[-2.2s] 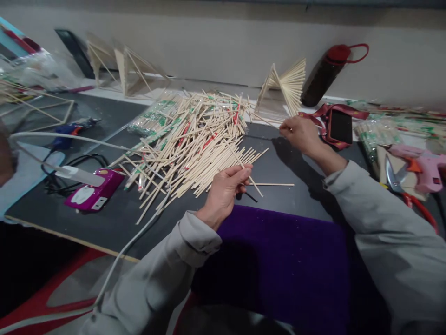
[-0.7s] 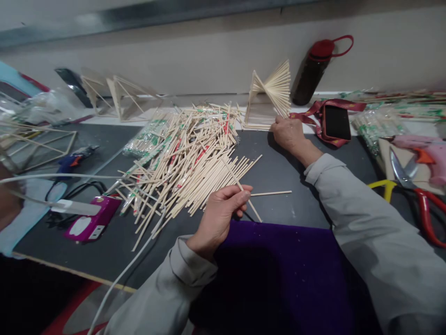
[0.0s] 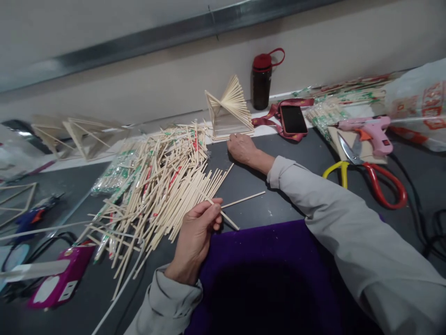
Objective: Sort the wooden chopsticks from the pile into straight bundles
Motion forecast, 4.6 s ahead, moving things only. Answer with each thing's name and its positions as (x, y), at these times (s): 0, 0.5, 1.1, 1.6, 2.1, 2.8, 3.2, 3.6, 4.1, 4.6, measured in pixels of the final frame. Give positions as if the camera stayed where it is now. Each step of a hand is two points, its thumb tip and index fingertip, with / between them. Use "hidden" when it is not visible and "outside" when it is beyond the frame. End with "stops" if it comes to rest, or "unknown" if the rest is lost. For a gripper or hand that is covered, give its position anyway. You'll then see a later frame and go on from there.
small bundle of wooden chopsticks: (220, 211) (221, 212) (219, 211) (212, 204) (204, 204) (204, 212) (193, 208) (201, 203) (223, 205) (221, 207)
wooden chopstick: (226, 139) (227, 139) (225, 139) (228, 140) (227, 148) hidden hidden hidden hidden hidden
wooden chopstick: (244, 199) (244, 199) (244, 199) (244, 199) (244, 199) (231, 201) hidden hidden hidden hidden
left hand: (222, 204)/(222, 203) (222, 205)/(222, 204) (222, 206)/(224, 204) (219, 205)/(222, 204) (208, 200)/(213, 196) (200, 202)/(204, 202) (189, 201)/(197, 200) (199, 200)/(208, 198) (232, 209)/(236, 211) (230, 212)/(236, 214)
right hand: (233, 145)/(231, 146) (234, 144)/(232, 145) (236, 142)/(236, 142) (240, 140)/(239, 140) (234, 158)/(233, 158) (237, 199)/(234, 198) (209, 193)/(211, 191) (198, 187)/(202, 189) (214, 204)/(222, 206) (214, 208)/(218, 213)

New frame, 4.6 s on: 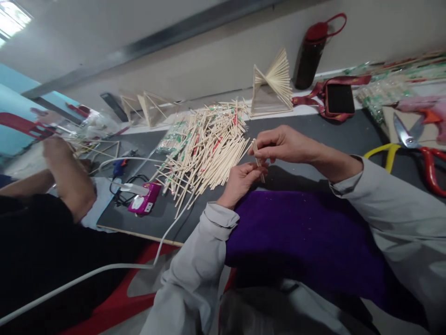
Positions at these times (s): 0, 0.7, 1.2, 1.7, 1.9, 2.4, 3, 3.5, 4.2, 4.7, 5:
small bundle of wooden chopsticks: (259, 162) (257, 160) (218, 155) (215, 155) (216, 155) (216, 155) (225, 156) (212, 152) (217, 154) (245, 157) (249, 158)
wooden chopstick: hidden hidden hidden hidden hidden (271, 167) (271, 167) (271, 167) (263, 158) (253, 151) (254, 152)
left hand: (265, 169)/(268, 174) (265, 168)/(266, 167) (218, 146)/(223, 147) (215, 147)/(220, 147) (218, 147)/(223, 147) (218, 146)/(223, 148) (228, 149)/(234, 150) (213, 144)/(220, 145) (217, 146)/(222, 146) (249, 156)/(250, 158) (254, 159)/(252, 167)
right hand: (257, 157)/(259, 162) (252, 151)/(253, 156) (261, 142)/(260, 148) (251, 159)/(247, 161) (261, 160)/(259, 162) (263, 151)/(263, 152) (259, 153)/(260, 155) (254, 147)/(252, 146) (260, 161)/(257, 163) (250, 160)/(256, 158) (255, 158)/(254, 160)

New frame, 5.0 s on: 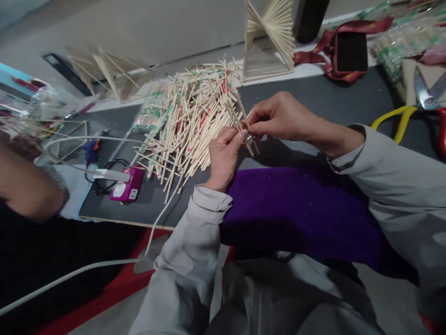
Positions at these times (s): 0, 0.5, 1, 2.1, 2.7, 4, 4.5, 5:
small bundle of wooden chopsticks: (242, 131) (244, 129) (244, 128) (207, 126) (176, 127) (184, 125) (187, 124) (177, 125)
left hand: (247, 131)/(246, 142) (248, 133)/(249, 140) (249, 134)/(253, 132) (205, 116)/(210, 122) (187, 110)/(194, 124) (205, 114)/(205, 126) (206, 114)/(207, 124) (191, 112)/(194, 123)
right hand: (249, 131)/(248, 133) (251, 131)/(245, 134) (248, 133)/(246, 140) (266, 126)/(262, 131) unknown

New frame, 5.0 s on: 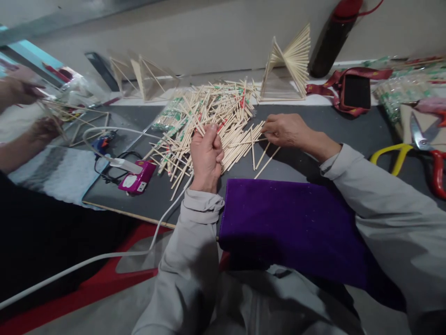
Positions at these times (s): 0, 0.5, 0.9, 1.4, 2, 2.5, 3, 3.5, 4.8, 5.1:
small bundle of wooden chopsticks: (202, 130) (211, 132) (230, 138) (244, 143) (247, 147) (242, 145) (245, 146) (258, 150) (265, 141) (265, 143)
wooden chopstick: hidden hidden (260, 135) (261, 136) (250, 152) hidden hidden hidden hidden hidden
left hand: (217, 121)/(217, 130) (231, 125)/(229, 134) (239, 133)/(245, 136) (257, 144)/(255, 149) (256, 139)/(254, 144) (250, 137)/(250, 139) (254, 139)/(255, 141) (267, 146)/(268, 157) (269, 148)/(272, 149) (269, 151)/(273, 149)
right hand: (268, 134)/(264, 137) (251, 142)/(262, 144) (254, 125)/(261, 129) (255, 127)/(264, 130) (250, 143)/(254, 149) (326, 87)/(319, 99) (275, 122)/(278, 126) (260, 125)/(261, 125) (261, 127)/(266, 134) (262, 132)/(270, 137)

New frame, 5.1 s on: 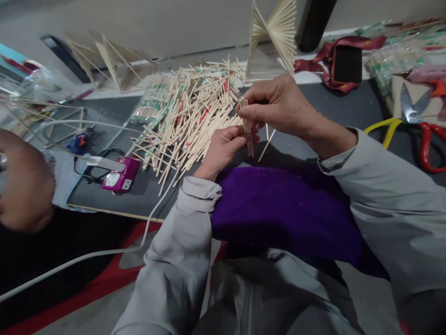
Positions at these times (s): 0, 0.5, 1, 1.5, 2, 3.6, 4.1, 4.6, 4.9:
small bundle of wooden chopsticks: (247, 128) (250, 130) (248, 129) (195, 108) (192, 108) (192, 109) (229, 120) (230, 122) (274, 129)
wooden chopstick: hidden hidden hidden (286, 116) (255, 123) hidden hidden hidden hidden
left hand: (253, 137)/(257, 135) (253, 140)/(260, 134) (254, 136)/(258, 136) (206, 108)/(208, 107) (200, 106)/(203, 105) (198, 106)/(202, 104) (235, 120)/(238, 117) (238, 123)/(239, 119) (279, 134)/(284, 133)
right hand: (242, 117)/(250, 120) (246, 122)/(250, 119) (242, 117)/(247, 114) (292, 94)/(297, 96) (262, 110)/(266, 113) unknown

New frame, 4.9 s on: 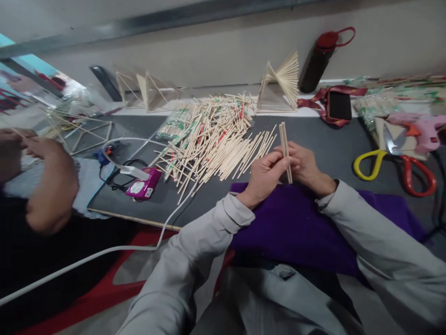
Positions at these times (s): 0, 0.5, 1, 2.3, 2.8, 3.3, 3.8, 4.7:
small bundle of wooden chopsticks: (286, 154) (287, 160) (294, 161) (253, 142) (256, 132) (272, 159) (271, 158) (268, 152)
wooden chopstick: hidden hidden hidden (257, 127) (270, 146) hidden hidden hidden
left hand: (291, 158)/(293, 157) (294, 168)/(296, 166) (298, 172)/(301, 166) (260, 143)/(261, 142) (259, 143)/(262, 140) (279, 157)/(279, 159) (281, 156)/(278, 161) (275, 153)/(275, 154)

